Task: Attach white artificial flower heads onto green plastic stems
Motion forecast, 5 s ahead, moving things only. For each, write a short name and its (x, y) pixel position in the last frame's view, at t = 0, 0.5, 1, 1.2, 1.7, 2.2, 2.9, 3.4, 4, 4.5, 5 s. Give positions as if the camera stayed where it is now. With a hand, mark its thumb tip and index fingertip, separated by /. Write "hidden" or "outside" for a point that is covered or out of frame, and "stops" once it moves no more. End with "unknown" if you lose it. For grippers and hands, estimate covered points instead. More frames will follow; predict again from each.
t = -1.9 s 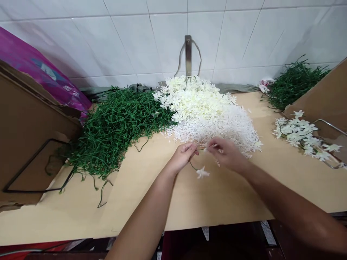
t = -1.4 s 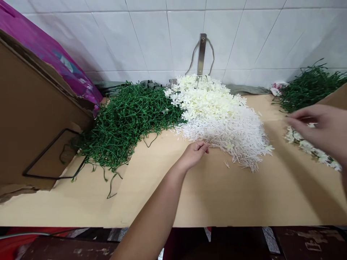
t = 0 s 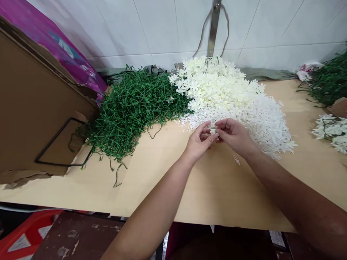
white flower head: (213, 130) (199, 126) (210, 131) (202, 127) (194, 125) (192, 124) (206, 131) (205, 132) (211, 136) stops
thin white plastic stamen: (237, 160) (237, 160) (237, 160) (237, 160) (237, 160) (237, 160) (231, 159) (226, 158) (216, 134) stops
left hand: (221, 135)/(214, 125) (205, 130)/(203, 119) (210, 130)/(205, 131) (205, 127)/(198, 127) (196, 124)/(191, 125) (192, 122)/(188, 123) (206, 131)/(203, 130) (207, 133)/(205, 131) (213, 137)/(211, 133) (215, 136)/(211, 134) (216, 136)/(211, 133)
right hand: (212, 131)/(216, 127) (221, 129)/(223, 125) (216, 135)/(219, 134) (214, 144)/(213, 141) (238, 105)/(240, 92) (208, 127)/(203, 130) (236, 155)/(237, 160) (234, 159)/(234, 163) (215, 136)/(219, 138) (216, 135)/(220, 134) (217, 135)/(216, 136)

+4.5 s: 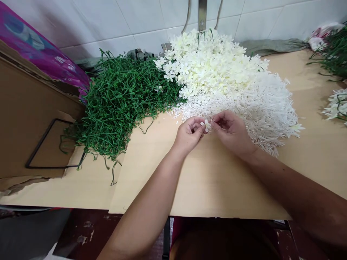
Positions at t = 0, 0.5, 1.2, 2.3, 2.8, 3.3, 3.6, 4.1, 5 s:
white flower head: (206, 126) (206, 125) (207, 126) (207, 125) (208, 125) (209, 124) (209, 127) (212, 126) (222, 118)
left hand: (210, 126)/(206, 123) (211, 126)/(205, 123) (212, 127)/(206, 124) (212, 127)/(206, 123) (208, 122)/(205, 121) (214, 128)/(206, 128) (212, 129)/(205, 130) (158, 119)/(155, 120) (191, 108)/(187, 116)
right hand: (210, 124)/(215, 123) (211, 125)/(211, 126) (208, 126)/(211, 126) (214, 124)/(210, 128) (209, 126)/(212, 126) (211, 124)/(214, 123) (209, 127)/(212, 126) (207, 130)/(211, 128) (220, 121)/(221, 118)

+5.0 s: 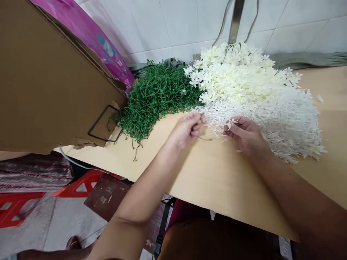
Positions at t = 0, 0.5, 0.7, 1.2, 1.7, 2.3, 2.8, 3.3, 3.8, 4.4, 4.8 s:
white flower head: (230, 124) (222, 129) (222, 129) (219, 132) (217, 136) (220, 133) (221, 131) (221, 132) (222, 133) (221, 136) (220, 135)
forked green plastic stem: (202, 136) (208, 149) (208, 149) (207, 149) (206, 149) (205, 150) (206, 150) stops
thin white plastic stamen: hidden (227, 127) (227, 127) (225, 129) (224, 134) (224, 130) (225, 128) (226, 131) (227, 131) (226, 133) hidden
left hand: (204, 112)/(200, 118) (217, 129)/(214, 134) (218, 128)/(214, 134) (222, 128)/(213, 135) (223, 131)/(212, 137) (220, 130)/(216, 139) (223, 131)/(217, 140) stops
right hand: (228, 126)/(231, 124) (221, 130)/(224, 129) (221, 130)/(225, 129) (216, 132)/(222, 132) (213, 139)/(221, 136) (220, 134)/(220, 133) (221, 132)/(222, 131) (220, 132)/(224, 133) (220, 133)/(224, 134) (218, 137)/(225, 136) (216, 137)/(225, 135)

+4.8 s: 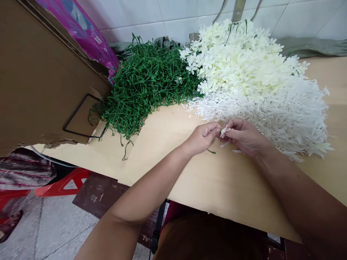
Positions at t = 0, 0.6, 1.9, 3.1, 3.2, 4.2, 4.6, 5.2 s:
white flower head: (223, 132) (223, 142) (215, 151) stops
forked green plastic stem: (209, 149) (211, 138) (208, 148) stops
white flower head: hidden hidden hidden hidden (220, 97) (227, 119) (228, 121) (231, 120)
left hand: (228, 129)/(220, 138) (219, 123)/(215, 136) (203, 94)/(203, 87) (223, 101)/(221, 99) (222, 99)/(221, 99) (230, 119)/(223, 119) (229, 120)/(225, 118) (231, 118)/(229, 118)
right hand: (218, 134)/(227, 132) (227, 143)/(224, 145) (224, 129)/(221, 133) (231, 123)/(229, 125) (231, 123)/(229, 125) (228, 121)/(231, 122) (229, 121)/(232, 122) (230, 120)/(238, 117)

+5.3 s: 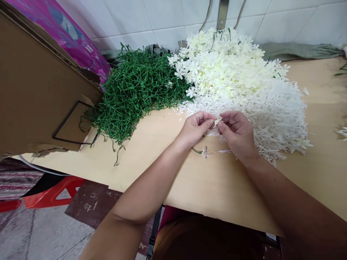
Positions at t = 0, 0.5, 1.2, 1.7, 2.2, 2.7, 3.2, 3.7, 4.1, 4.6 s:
white flower head: (204, 152) (204, 152) (204, 152) (209, 146) (202, 142) (208, 153) (212, 150) (211, 149) (210, 150) (210, 152)
forked green plastic stem: (195, 149) (195, 149) (195, 149) (198, 145) (194, 140) (196, 143) (197, 143) (199, 142) stops
white flower head: (217, 121) (214, 123) (215, 125) (211, 132) stops
left hand: (217, 120)/(215, 121) (214, 120)/(213, 122) (214, 123)/(212, 124) (198, 137)/(200, 139) (208, 134)/(209, 134) stops
right hand: (215, 122)/(222, 118) (215, 124)/(219, 124) (212, 125)/(218, 126) (209, 133)/(213, 133) (209, 130)/(214, 132) (207, 130)/(214, 132) (208, 128)/(214, 130) (207, 130)/(213, 130) stops

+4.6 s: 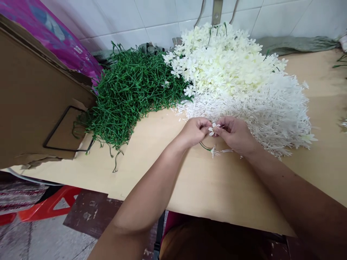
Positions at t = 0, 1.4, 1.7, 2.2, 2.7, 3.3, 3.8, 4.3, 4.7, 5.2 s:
white flower head: (213, 152) (219, 150) (219, 149) (221, 150) (219, 149) (223, 149) (263, 133) hidden hidden hidden
forked green plastic stem: (203, 144) (208, 141) (208, 141) (209, 141) (208, 141) (210, 142) (254, 111) hidden hidden hidden
white flower head: (213, 130) (221, 126) (222, 126) (222, 130) (220, 131) (221, 129) (279, 113) hidden hidden hidden
left hand: (210, 131)/(212, 133) (224, 122)/(214, 133) (224, 123)/(216, 133) (228, 125)/(215, 135) (227, 124)/(214, 135) (228, 125)/(216, 134) (211, 107)/(211, 125) (220, 114)/(215, 127) (212, 127)/(209, 131) (218, 118)/(216, 129)
right hand: (207, 130)/(215, 129) (221, 126)/(223, 124) (222, 127)/(224, 125) (219, 131)/(226, 129) (219, 130)/(223, 129) (216, 129)/(227, 128) (270, 120)/(280, 117) outside (178, 102)/(177, 95) (184, 87)/(181, 83)

